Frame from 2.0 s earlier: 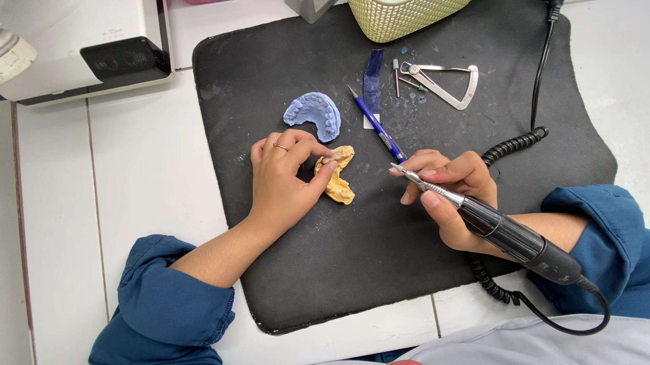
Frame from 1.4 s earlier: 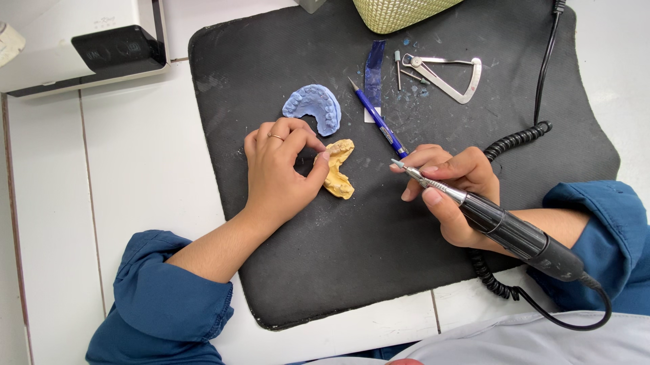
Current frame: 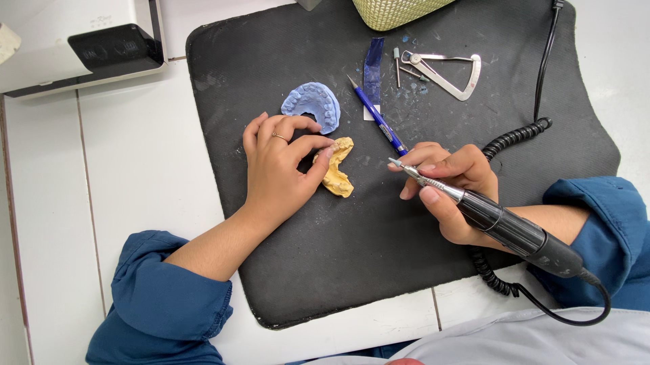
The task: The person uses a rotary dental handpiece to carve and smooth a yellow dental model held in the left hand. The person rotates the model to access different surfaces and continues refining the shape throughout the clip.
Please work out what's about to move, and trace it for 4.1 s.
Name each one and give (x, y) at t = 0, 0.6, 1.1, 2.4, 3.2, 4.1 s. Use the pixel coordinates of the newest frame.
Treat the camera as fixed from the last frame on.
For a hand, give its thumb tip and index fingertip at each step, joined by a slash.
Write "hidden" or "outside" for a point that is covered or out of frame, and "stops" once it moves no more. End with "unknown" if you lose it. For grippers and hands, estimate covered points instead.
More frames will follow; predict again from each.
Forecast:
yellow dental model: (335, 169) (335, 169) (335, 169) (339, 170) (355, 184) (360, 189)
black and silver rotary handpiece: (496, 220) (495, 219) (495, 219) (494, 220) (494, 223) (463, 213)
left hand: (330, 151)/(326, 149) (332, 149)/(326, 149) (334, 151)/(325, 155) (343, 159)/(325, 152) (365, 200)/(357, 197) (349, 198)/(347, 200)
right hand: (426, 189)/(434, 172) (427, 190)/(432, 173) (424, 190)/(430, 172) (426, 191)/(431, 174) (427, 191)/(435, 175) (403, 191)/(416, 175)

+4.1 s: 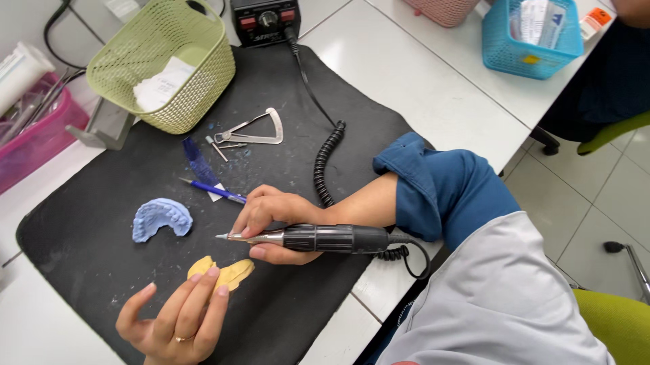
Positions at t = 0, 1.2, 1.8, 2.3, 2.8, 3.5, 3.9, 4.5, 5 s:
yellow dental model: (221, 274) (218, 266) (218, 266) (218, 266) (219, 266) (232, 258) (226, 264) (220, 260) (230, 259)
black and silver rotary handpiece: (310, 238) (319, 236) (321, 237) (322, 236) (321, 235) (287, 255) (278, 262) (281, 212) (281, 239)
left hand: (229, 283)/(220, 289) (216, 293)/(214, 281) (217, 291)/(214, 279) (215, 291)/(214, 278) (220, 291)/(216, 278) (228, 267)/(214, 262) (228, 273)/(216, 275) (226, 268)/(206, 269) (230, 266)/(215, 264)
right hand: (256, 252)/(251, 236) (255, 251)/(250, 233) (255, 253)/(250, 235) (255, 253)/(251, 236) (255, 253)/(250, 235) (261, 244)/(256, 231) (262, 248)/(254, 235) (257, 246)/(278, 238) (250, 240)/(256, 233)

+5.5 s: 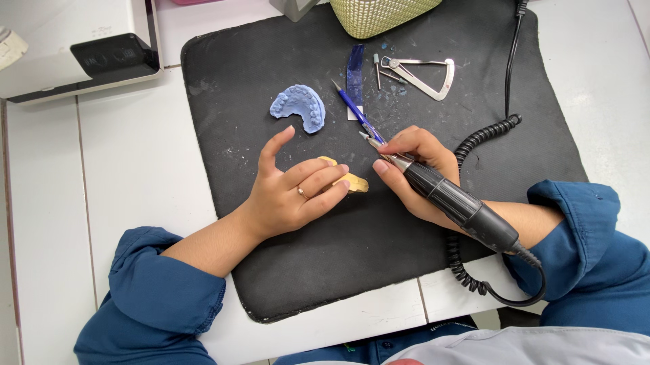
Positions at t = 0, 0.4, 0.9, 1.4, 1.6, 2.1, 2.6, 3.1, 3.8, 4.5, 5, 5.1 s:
yellow dental model: (345, 178) (340, 176) (345, 185) (340, 191) (343, 194) (338, 186) (346, 177) (353, 197) (351, 195) (346, 193) (348, 199) (347, 200)
black and silver rotary handpiece: (442, 194) (444, 196) (409, 208) (371, 216) stops
small tooth-colored dental bridge: hidden hidden hidden hidden hidden (344, 168) (352, 159) (360, 175) (359, 173) (357, 173) (354, 175) (353, 178)
left hand: (344, 189)/(345, 186) (348, 196)/(345, 193) (348, 198)/(342, 191) (342, 192)/(339, 193) (343, 198)/(340, 197) (334, 181)/(346, 155) (331, 177)/(342, 149) (343, 193)/(352, 171) (352, 213)/(355, 170) (352, 208)/(352, 162) stops
right hand: (378, 165)/(386, 151) (378, 169)/(385, 153) (364, 178)/(364, 164) (371, 182)/(353, 170) (368, 193)/(360, 174) (364, 183)/(355, 165) (371, 172)/(357, 156) (366, 182)/(363, 169) (365, 179)/(366, 167) (363, 179)/(364, 167) (364, 180)/(358, 170) (362, 184)/(358, 173)

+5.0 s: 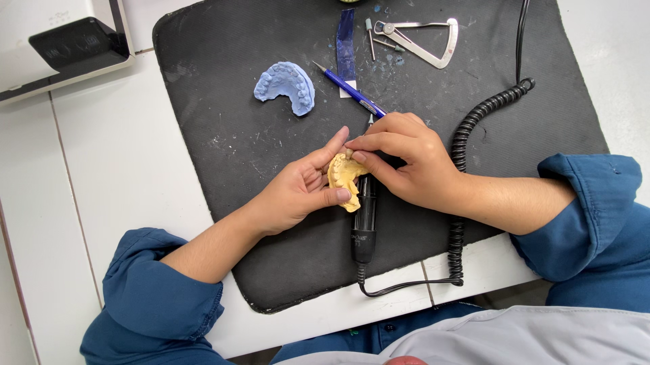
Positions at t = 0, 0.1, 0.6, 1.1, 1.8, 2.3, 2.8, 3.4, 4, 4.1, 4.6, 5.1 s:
small tooth-colored dental bridge: (348, 152) (348, 155) (349, 153) (351, 152) (348, 148) hidden hidden hidden hidden hidden hidden (343, 201)
left hand: (347, 193)/(347, 131) (346, 191)/(346, 132) (344, 181)/(346, 132) (336, 170)/(347, 132) (342, 182)/(345, 139) (352, 190)/(349, 187) (351, 200)/(352, 201) (343, 205)/(343, 203) (349, 201)/(342, 200) (349, 201)/(341, 200) (344, 197)/(344, 199) (352, 207)/(335, 175)
right hand: (360, 157)/(353, 146) (358, 161)/(352, 150) (376, 159)/(354, 157) (375, 150)/(352, 144) (362, 165)/(359, 134) (356, 191)/(364, 176) (357, 192)/(363, 178) (359, 196)/(363, 184) (358, 196)/(362, 182) (358, 196)/(362, 182) (358, 193)/(364, 181) (363, 204)/(369, 195)

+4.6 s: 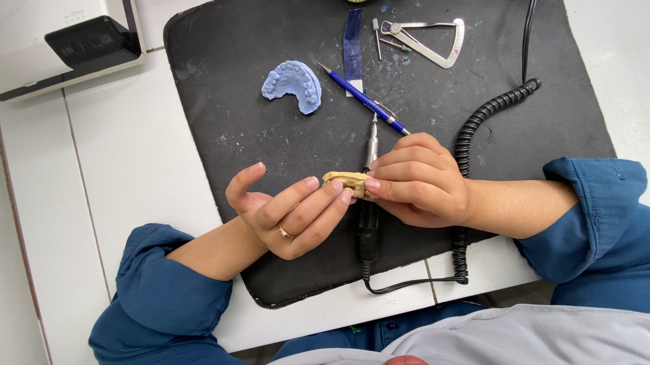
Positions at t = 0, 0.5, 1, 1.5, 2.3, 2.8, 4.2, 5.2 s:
yellow dental model: (347, 184) (352, 192) (349, 193) (346, 191) (352, 169) (347, 171) (359, 201) (359, 200)
small tooth-colored dental bridge: hidden (348, 204) hidden hidden (359, 149) hidden (361, 175) hidden
left hand: (349, 200)/(349, 202) (358, 209)/(341, 178) (358, 201)/(352, 205) (355, 210)/(351, 213) (349, 177)/(353, 137) (338, 159)/(350, 142) (355, 191)/(351, 175) (366, 202)/(368, 174)
right hand: (363, 195)/(370, 185) (369, 207)/(375, 199) (368, 207)/(374, 203) (373, 210)/(377, 204) (370, 155)/(370, 130) (377, 180)/(349, 150) (366, 192)/(367, 163) (367, 208)/(374, 197)

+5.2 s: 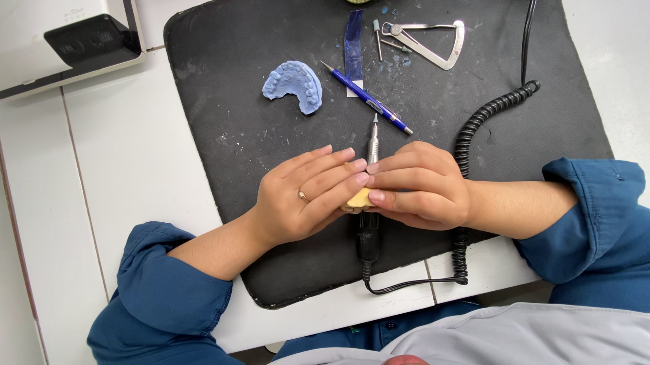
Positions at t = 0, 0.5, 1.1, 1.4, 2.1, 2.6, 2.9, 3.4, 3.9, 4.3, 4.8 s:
left hand: (364, 201)/(367, 173) (362, 204)/(369, 191) (365, 207)/(369, 197) (362, 206)/(369, 201) (363, 214)/(369, 203) (362, 212)/(368, 194) (363, 214)/(369, 195) (367, 219)/(369, 192) (367, 219)/(365, 196) (366, 223)/(367, 196) (364, 216)/(365, 195)
right hand: (365, 207)/(372, 196) (368, 215)/(377, 204) (370, 215)/(377, 206) (364, 219)/(371, 179) (364, 219)/(384, 191) (362, 210)/(375, 181) (361, 216)/(377, 184) (361, 211)/(378, 185) (355, 210)/(377, 183) (358, 216)/(380, 189) (358, 217)/(379, 188)

